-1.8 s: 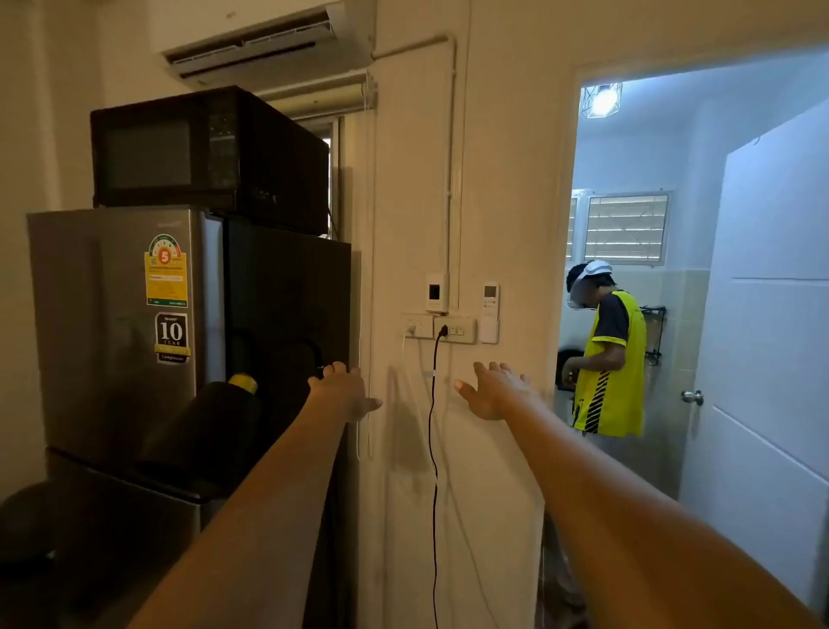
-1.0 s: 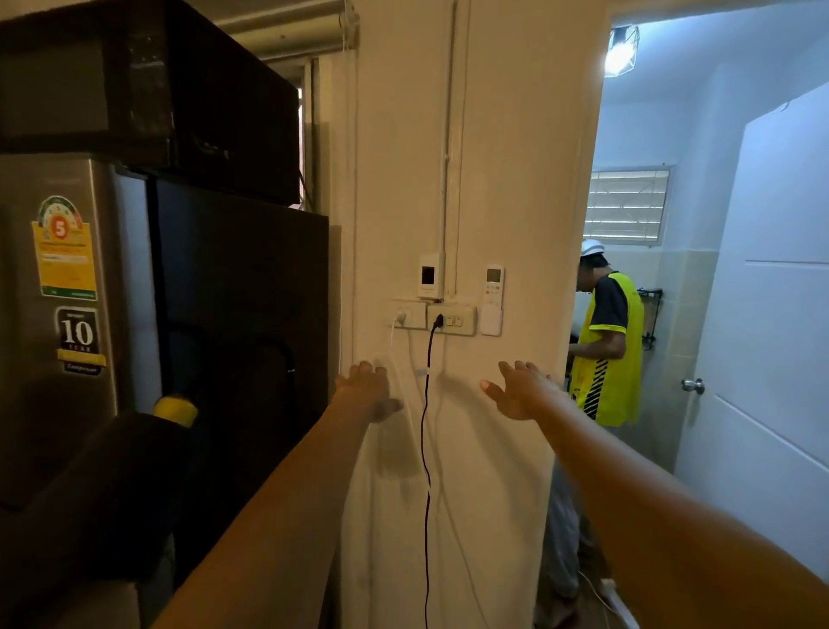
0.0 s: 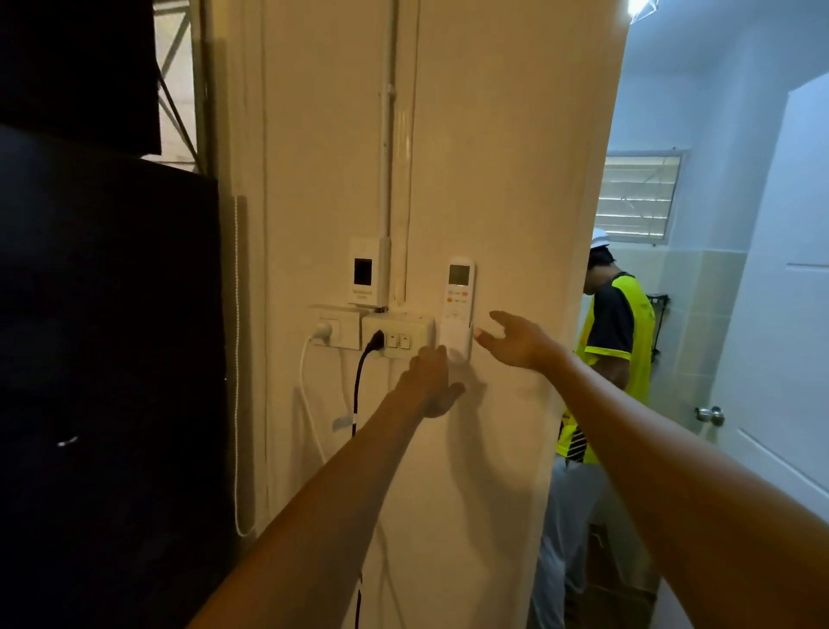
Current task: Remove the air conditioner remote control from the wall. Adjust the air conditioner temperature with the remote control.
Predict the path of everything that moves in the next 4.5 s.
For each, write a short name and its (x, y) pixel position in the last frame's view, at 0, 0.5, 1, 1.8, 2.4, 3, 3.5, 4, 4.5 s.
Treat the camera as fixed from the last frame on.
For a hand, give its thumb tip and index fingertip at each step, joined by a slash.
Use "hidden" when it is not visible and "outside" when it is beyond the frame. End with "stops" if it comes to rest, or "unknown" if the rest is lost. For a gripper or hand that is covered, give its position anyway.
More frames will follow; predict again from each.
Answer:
white AUX air conditioner remote control: (457, 307) (460, 304) (459, 303) (458, 282) (480, 279) (485, 316) (428, 334) (259, 386) outside
left hand: (467, 384)/(443, 346) (474, 356)/(441, 324) (471, 353)/(437, 322) (470, 354)/(437, 322) (464, 348)/(443, 320) (475, 326)/(475, 313) (413, 353)/(416, 325) (253, 406)/(251, 366) outside
right hand: (472, 331)/(492, 314) (467, 288)/(472, 288) (460, 288)/(467, 284) (461, 259)/(463, 267) (487, 256)/(490, 262) (487, 291)/(488, 292) (431, 300)/(432, 300) (295, 368)/(288, 364) outside

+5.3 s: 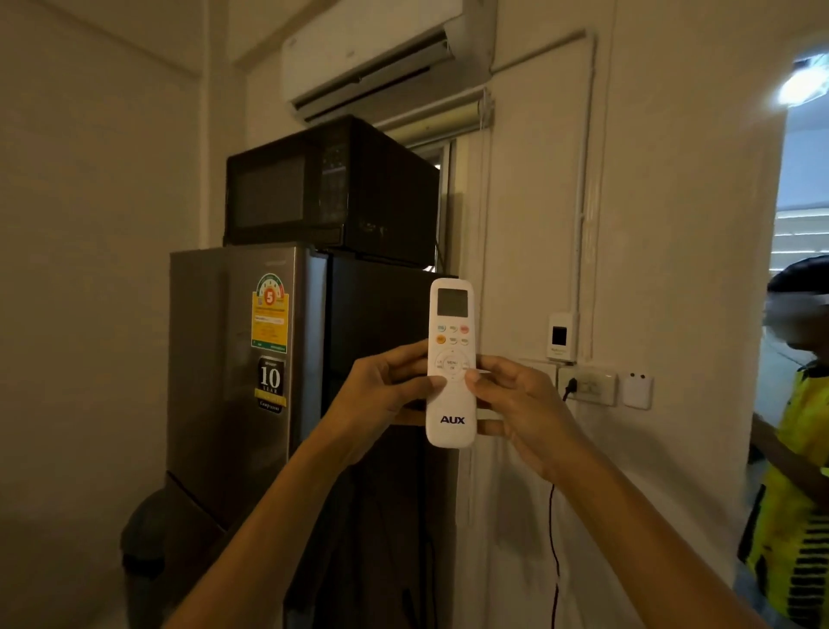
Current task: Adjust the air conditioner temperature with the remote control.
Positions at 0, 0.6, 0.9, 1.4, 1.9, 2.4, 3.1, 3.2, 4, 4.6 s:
white AUX air conditioner remote control: (452, 363) (450, 232) (444, 218) (434, 226) (433, 239) (437, 236) (434, 237) (434, 238) (432, 252) (431, 252)
left hand: (433, 382)/(437, 342) (433, 249)/(439, 206) (426, 236)/(431, 192) (418, 245)/(417, 205) (417, 259)/(419, 216) (418, 255)/(422, 210) (416, 256)/(420, 212) (417, 255)/(419, 211) (414, 270)/(417, 226) (413, 270)/(415, 226)
right hand: (468, 376)/(463, 353) (461, 242)/(464, 219) (455, 229)/(456, 208) (447, 235)/(448, 215) (453, 211)/(443, 218) (447, 213)/(444, 220) (445, 213)/(444, 218) (445, 214)/(443, 221) (440, 228)/(440, 233) (440, 227)/(437, 235)

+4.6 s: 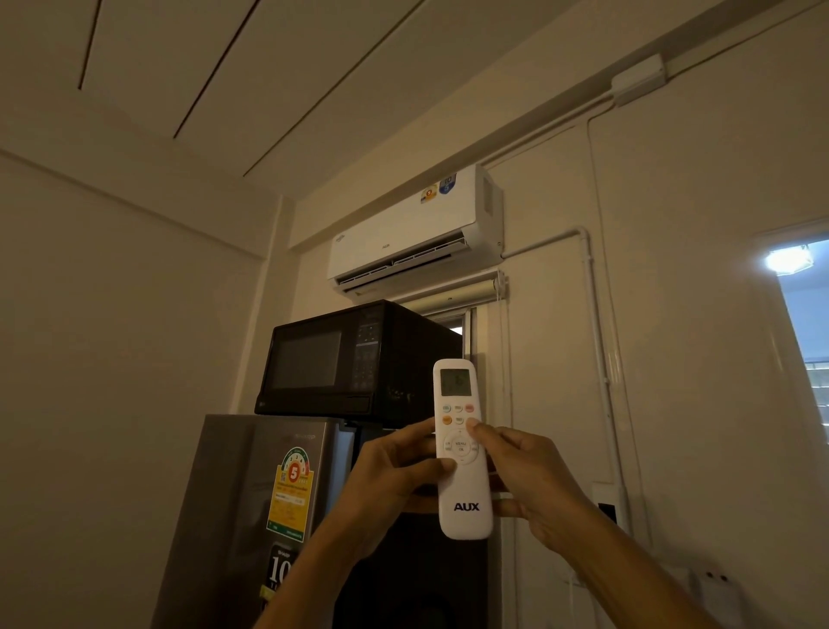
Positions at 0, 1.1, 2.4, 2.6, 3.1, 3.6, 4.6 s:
white AUX air conditioner remote control: (461, 447) (462, 454) (467, 459) (465, 458) (459, 463) (456, 465) (452, 502)
left hand: (444, 465)/(445, 422) (445, 472)/(447, 428) (450, 474)/(453, 431) (448, 477)/(450, 433) (445, 485)/(446, 436) (438, 482)/(438, 438) (435, 525)/(439, 474)
right hand: (469, 424)/(467, 430) (470, 430)/(467, 440) (477, 436)/(472, 446) (479, 441)/(469, 443) (475, 475)/(467, 450) (472, 479)/(465, 451) (468, 519)/(462, 483)

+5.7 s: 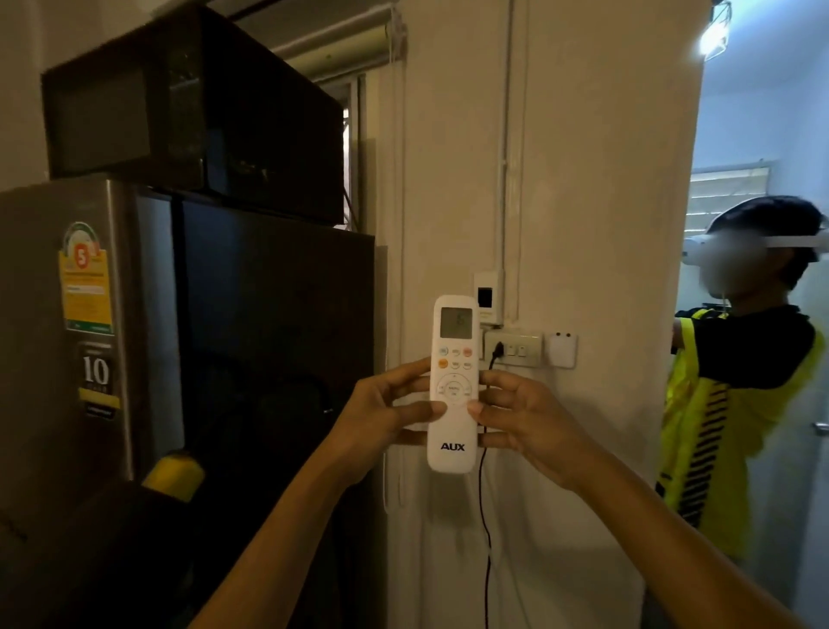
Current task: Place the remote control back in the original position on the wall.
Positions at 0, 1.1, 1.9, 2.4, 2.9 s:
white AUX air conditioner remote control: (455, 384) (569, 338) (577, 300) (564, 305) (562, 320)
left hand: (440, 405)/(441, 355) (564, 349)/(565, 325) (578, 364)/(550, 343) (578, 357)/(546, 333) (577, 356)/(546, 333)
right hand: (464, 406)/(460, 376) (575, 349)/(572, 337) (580, 312)/(581, 301) (568, 316)/(573, 306) (570, 325)/(575, 320)

